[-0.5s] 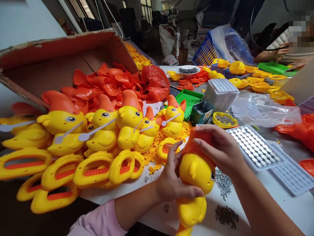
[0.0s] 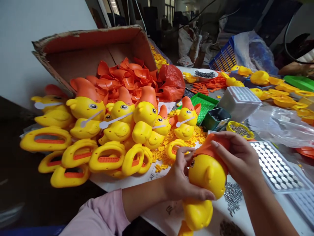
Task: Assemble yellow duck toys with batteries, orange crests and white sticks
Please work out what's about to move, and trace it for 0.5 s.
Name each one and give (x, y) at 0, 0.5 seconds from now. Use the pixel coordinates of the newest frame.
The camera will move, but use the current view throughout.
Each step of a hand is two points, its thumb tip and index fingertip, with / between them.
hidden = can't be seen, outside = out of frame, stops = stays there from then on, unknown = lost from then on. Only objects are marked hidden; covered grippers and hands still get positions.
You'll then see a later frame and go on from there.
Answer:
orange plastic crest: (212, 146) (217, 151)
left hand: (214, 203)/(192, 155) (211, 204)/(200, 164)

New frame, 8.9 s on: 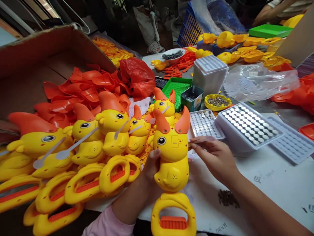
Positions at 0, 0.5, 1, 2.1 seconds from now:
yellow duck toy: (173, 163) (179, 169) (181, 169) (182, 171)
orange plastic crest: (172, 122) (179, 128) (179, 128) (181, 130)
white plastic stick: (192, 154) (223, 142) (228, 159) (217, 174)
left hand: (158, 149)/(182, 146) (177, 156)/(182, 142) (178, 157)/(183, 140) (174, 158)/(187, 149)
right hand: (193, 145)/(191, 145) (210, 146)/(219, 140) (199, 155)/(198, 150) (198, 156)/(199, 145)

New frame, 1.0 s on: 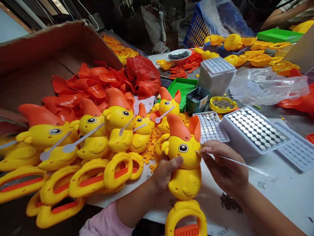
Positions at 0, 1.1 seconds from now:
white plastic stick: (235, 162) (224, 176)
left hand: (183, 157)/(187, 140) (179, 158)/(191, 149)

